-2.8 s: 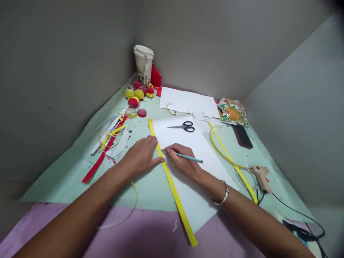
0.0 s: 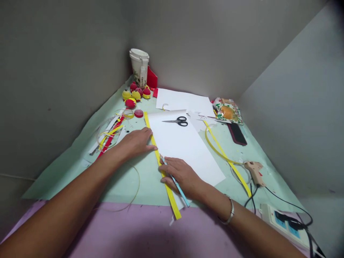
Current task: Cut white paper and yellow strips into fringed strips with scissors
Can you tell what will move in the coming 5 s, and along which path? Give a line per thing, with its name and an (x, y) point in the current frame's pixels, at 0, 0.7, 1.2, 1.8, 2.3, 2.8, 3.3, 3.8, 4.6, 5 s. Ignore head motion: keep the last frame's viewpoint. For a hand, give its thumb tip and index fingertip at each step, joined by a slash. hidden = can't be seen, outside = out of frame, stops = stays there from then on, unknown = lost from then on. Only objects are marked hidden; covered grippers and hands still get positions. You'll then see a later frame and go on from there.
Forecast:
light blue pencil: (174, 181) (174, 179) (184, 173) (185, 186) (184, 192) (184, 191) (182, 192) (183, 191) (186, 168) (186, 169)
right hand: (163, 180)/(159, 173) (163, 179)/(159, 172) (174, 169)/(166, 161) (169, 193)/(171, 186) (167, 201)/(172, 193) (168, 198)/(170, 192) (168, 200)/(169, 194) (167, 199)/(169, 193) (172, 164)/(166, 162) (172, 164)/(166, 164)

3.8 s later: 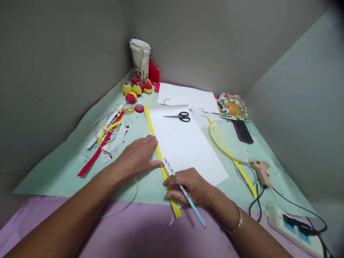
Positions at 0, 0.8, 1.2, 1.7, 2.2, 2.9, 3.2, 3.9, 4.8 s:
light blue pencil: (184, 191) (187, 166) (187, 167) (187, 168) (192, 174) (198, 187) (201, 193) (195, 221) (200, 224)
right hand: (167, 199)/(169, 191) (172, 161)/(167, 159) (173, 161)/(166, 161) (173, 163)/(167, 163) (175, 168)/(170, 170) (180, 179)/(174, 182) (183, 183)/(176, 186) (178, 222)/(175, 213) (183, 215)/(178, 215)

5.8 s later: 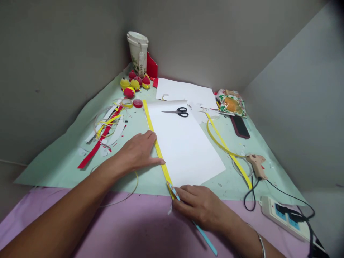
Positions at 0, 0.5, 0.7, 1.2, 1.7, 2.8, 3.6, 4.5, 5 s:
light blue pencil: (191, 219) (191, 219) (190, 219) (204, 194) (199, 178) (201, 188) (209, 201) (212, 206) (226, 210)
left hand: (165, 163)/(158, 142) (169, 177)/(157, 138) (168, 180)/(156, 138) unknown
right hand: (179, 207)/(175, 207) (175, 213)/(174, 207) (175, 212)/(174, 207) (183, 182)/(178, 174) (179, 172)/(173, 176) (181, 180)/(175, 185) (185, 191)/(179, 197) (188, 197)/(184, 207) (197, 195)/(190, 196)

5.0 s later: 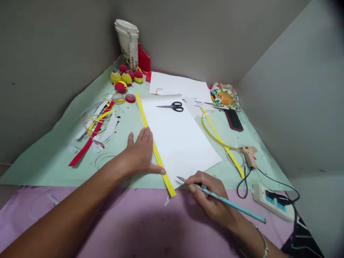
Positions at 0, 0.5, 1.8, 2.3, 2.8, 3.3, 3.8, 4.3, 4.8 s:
light blue pencil: (219, 199) (208, 201) (203, 170) (179, 126) (177, 126) stops
long yellow paper strip: (154, 143) (154, 143) (143, 141) (141, 136) stops
left hand: (164, 172)/(152, 134) (164, 172)/(153, 134) (150, 151)/(148, 134) stops
right hand: (191, 186)/(185, 187) (184, 193)/(179, 200) (190, 167)/(184, 155) (163, 131)/(159, 131) (162, 133)/(160, 137) (162, 136)/(160, 138) (162, 135)/(160, 138) (163, 137)/(161, 140) (163, 137)/(162, 141)

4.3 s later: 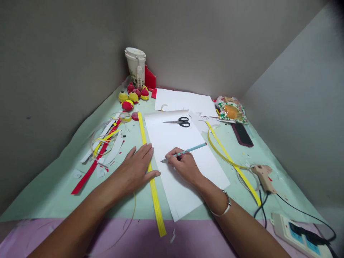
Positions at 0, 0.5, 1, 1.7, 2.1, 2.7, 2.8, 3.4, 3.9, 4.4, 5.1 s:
light blue pencil: (184, 152) (184, 152) (192, 153) (220, 157) hidden hidden hidden (220, 151) stops
white paper sheet with a curled end: (182, 158) (182, 158) (182, 158) (182, 158) (182, 158) (182, 158) (182, 158) (182, 158) (183, 152) (184, 144) (184, 144)
black-handled scissors: (178, 122) (178, 122) (178, 122) (178, 122) (178, 122) (180, 122) (184, 125) (213, 209) (198, 197) (199, 184) (199, 200)
left hand: (158, 172)/(155, 150) (158, 172)/(156, 151) (157, 166)/(155, 149) (146, 143)/(147, 143) (150, 149)/(148, 146) (149, 149)/(148, 147) (149, 150)/(148, 147) (150, 149)/(151, 147) (150, 147)/(151, 148) (157, 155)/(155, 156) (176, 186)/(170, 186)
right hand: (169, 157)/(167, 160) (169, 158)/(169, 162) (178, 145)/(173, 143) (219, 151)/(214, 140) (212, 134)/(207, 127) (183, 127)/(182, 122) (189, 132)/(186, 124) (208, 223)/(200, 201) (195, 202)/(187, 192) (196, 189)/(189, 179) (192, 212)/(185, 193)

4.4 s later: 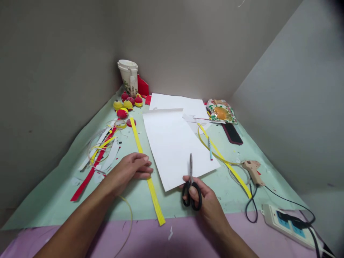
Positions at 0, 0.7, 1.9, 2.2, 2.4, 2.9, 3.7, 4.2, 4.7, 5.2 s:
black-handled scissors: (191, 182) (191, 196) (179, 206) (177, 206) (177, 205) (177, 206) (177, 205) (177, 206) (176, 208) (176, 209)
left hand: (153, 159)/(151, 160) (171, 186)/(166, 187) (171, 187)/(168, 181) (171, 189)/(168, 182) (171, 189)/(168, 182) (171, 189)/(168, 182) (171, 189)/(169, 180) (171, 189)/(168, 178) (170, 176)/(163, 184) (170, 177)/(163, 185)
right hand: (189, 186)/(184, 179) (186, 207)/(180, 192) (178, 211)/(173, 214) (177, 209)/(171, 211) (176, 210)/(171, 212) (176, 209)/(171, 212) (176, 210)/(171, 213) (176, 210)/(171, 214) (175, 212)/(170, 214) (176, 214)/(170, 216)

